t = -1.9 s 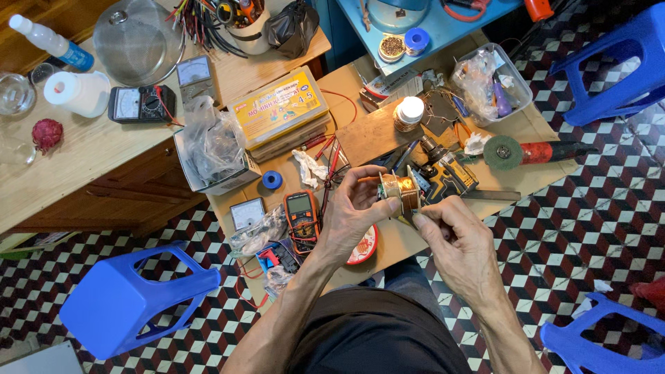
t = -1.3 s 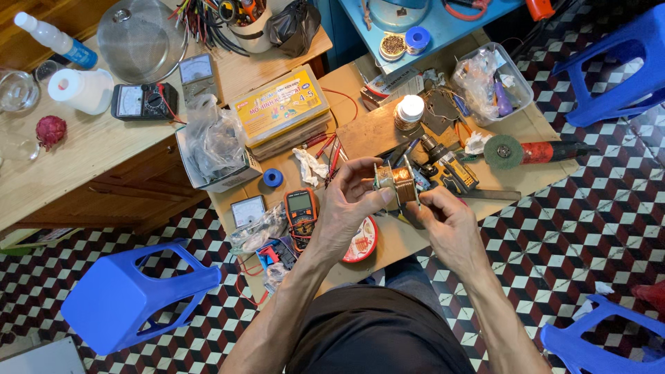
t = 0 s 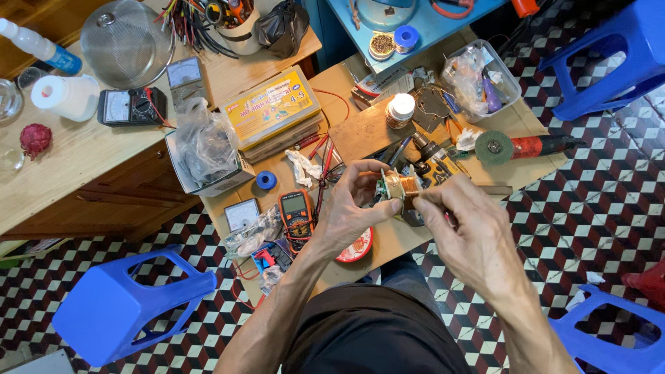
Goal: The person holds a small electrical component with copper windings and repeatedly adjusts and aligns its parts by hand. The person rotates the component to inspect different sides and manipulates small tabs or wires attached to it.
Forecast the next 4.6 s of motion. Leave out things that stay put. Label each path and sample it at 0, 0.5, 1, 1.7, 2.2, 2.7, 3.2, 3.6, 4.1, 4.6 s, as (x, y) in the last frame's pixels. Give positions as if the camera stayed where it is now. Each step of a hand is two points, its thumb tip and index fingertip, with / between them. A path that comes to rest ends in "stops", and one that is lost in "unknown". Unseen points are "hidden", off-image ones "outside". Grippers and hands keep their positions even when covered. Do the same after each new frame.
small transformer bobbin with copper windings: (400, 189) (398, 179) (399, 186) (404, 207) (408, 211) (407, 209) (399, 178) (400, 182) (409, 214) (406, 210)
left hand: (398, 206)/(385, 169) (393, 195)/(379, 158) (393, 201)/(382, 164) (396, 224)/(389, 181) (401, 231)/(394, 183) (399, 229)/(391, 182) (391, 187)/(380, 157) (391, 189)/(382, 160) (402, 229)/(398, 186) (398, 225)/(390, 185)
right hand: (421, 206)/(429, 200) (414, 227)/(413, 230) (415, 220)/(415, 222) (417, 176)/(424, 175) (420, 169)/(427, 167) (421, 177)/(426, 174) (418, 213)/(423, 211) (415, 214)/(421, 217) (421, 177)/(424, 175) (423, 198)/(427, 192)

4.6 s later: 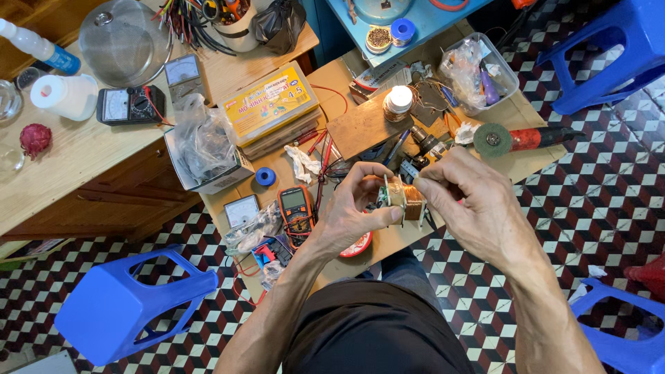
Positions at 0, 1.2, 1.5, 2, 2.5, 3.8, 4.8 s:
small transformer bobbin with copper windings: (404, 201) (396, 186) (408, 208) (404, 198) (403, 181) (414, 154) (411, 114)
left hand: (396, 216)/(388, 177) (388, 188)/(380, 161) (396, 223)/(395, 181) (399, 213)/(390, 174) (399, 197)/(387, 157) (418, 174)/(399, 143) (410, 118)/(387, 115)
right hand: (421, 186)/(424, 182) (414, 204)/(412, 205) (420, 168)/(422, 167) (423, 190)/(430, 185) (416, 212)/(414, 213) (438, 135)/(439, 129) (438, 114)/(442, 116)

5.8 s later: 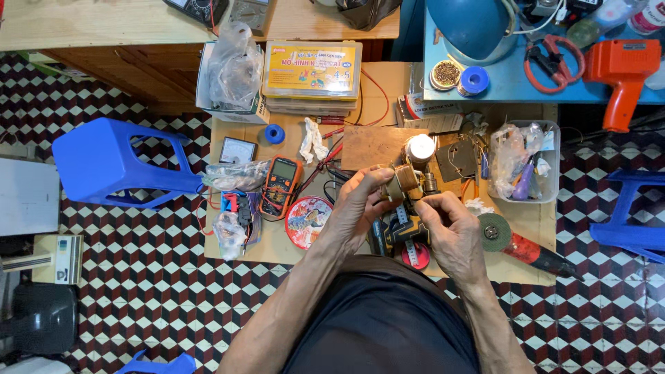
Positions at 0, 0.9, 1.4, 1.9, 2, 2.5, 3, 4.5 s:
small transformer bobbin with copper windings: (403, 184) (405, 218) (407, 196) (400, 192) (409, 201) (418, 216) (420, 214) (414, 219)
left hand: (383, 172)/(388, 170) (398, 226)/(396, 193) (403, 209)/(392, 176) (386, 190)/(388, 163) (393, 209)/(398, 175) (408, 235)/(407, 193) (410, 235)/(407, 192) (404, 230)/(403, 194)
right hand: (419, 205)/(420, 207) (424, 196)/(427, 195) (429, 212)/(433, 209) (429, 202)/(426, 200) (434, 188)/(431, 187) (442, 185)/(443, 183) (442, 189)/(448, 186) (438, 188)/(440, 184)

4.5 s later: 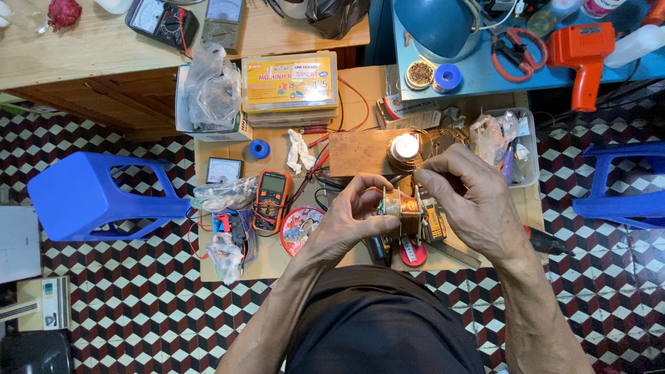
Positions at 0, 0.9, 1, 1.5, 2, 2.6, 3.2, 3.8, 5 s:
small transformer bobbin with copper windings: (402, 211) (396, 184) (395, 183) (406, 220) (411, 219) (399, 184) (410, 217) (412, 216) (397, 184)
left hand: (394, 223)/(389, 188) (389, 195)/(377, 165) (387, 193)/(375, 164) (393, 237)/(393, 195) (402, 238)/(397, 195) (392, 191)/(375, 162) (399, 233)/(396, 188) (405, 237)/(398, 190) (387, 182)/(376, 163)
right hand: (422, 178)/(422, 174) (416, 223)/(418, 221) (413, 222)/(416, 223) (421, 186)/(423, 186) (428, 196)/(430, 193) (421, 220)/(423, 219) (418, 183)/(418, 183) (433, 198)/(434, 193) (419, 219)/(420, 224)

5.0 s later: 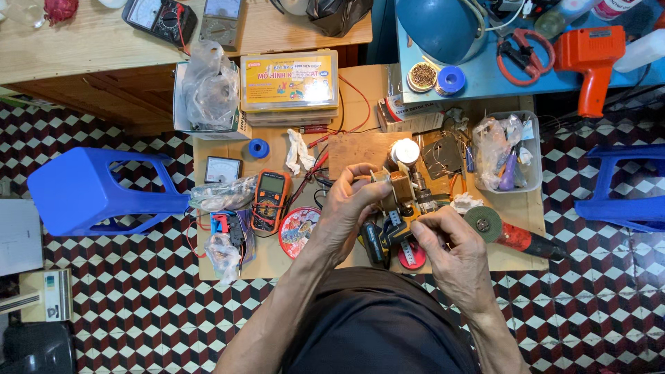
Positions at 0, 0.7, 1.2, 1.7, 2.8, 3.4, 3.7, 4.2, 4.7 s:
small transformer bobbin with copper windings: (394, 190) (401, 220) (404, 218) (399, 193) (403, 233) (402, 253) (403, 251) (394, 215) (393, 210)
left hand: (383, 188)/(373, 168) (387, 221)/(389, 193) (393, 225)/(389, 191) (390, 200)/(378, 172) (389, 233)/(391, 208) (392, 273)/(392, 230) (393, 270)/(391, 229) (389, 231)/(376, 197) (388, 215)/(375, 190)
right hand: (415, 227)/(416, 231) (417, 185)/(421, 185) (420, 195)/(426, 191) (424, 231)/(427, 230) (419, 224)/(417, 222) (420, 226)/(421, 225) (424, 223)/(425, 222) (417, 241)/(423, 241) (415, 229)/(419, 233)

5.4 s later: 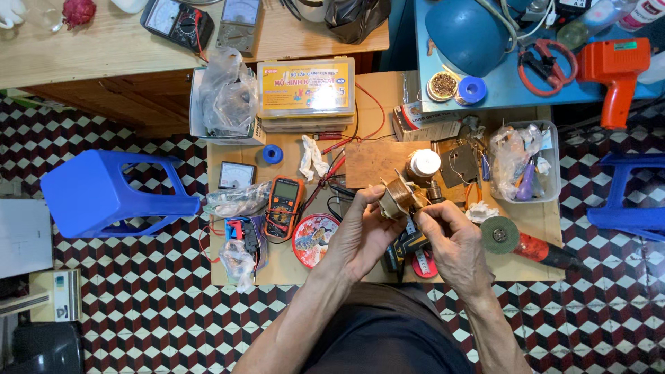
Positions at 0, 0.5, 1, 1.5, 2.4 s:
small transformer bobbin with copper windings: (399, 197) (412, 231) (423, 219) (420, 230) (419, 230)
left hand: (377, 188)/(387, 189) (399, 234)/(403, 205) (420, 238)/(408, 202) (414, 242)/(401, 210) (410, 233)/(400, 207)
right hand: (421, 216)/(421, 218) (434, 197)/(437, 195) (449, 213)/(454, 210) (441, 258)/(447, 254) (440, 258)/(443, 259)

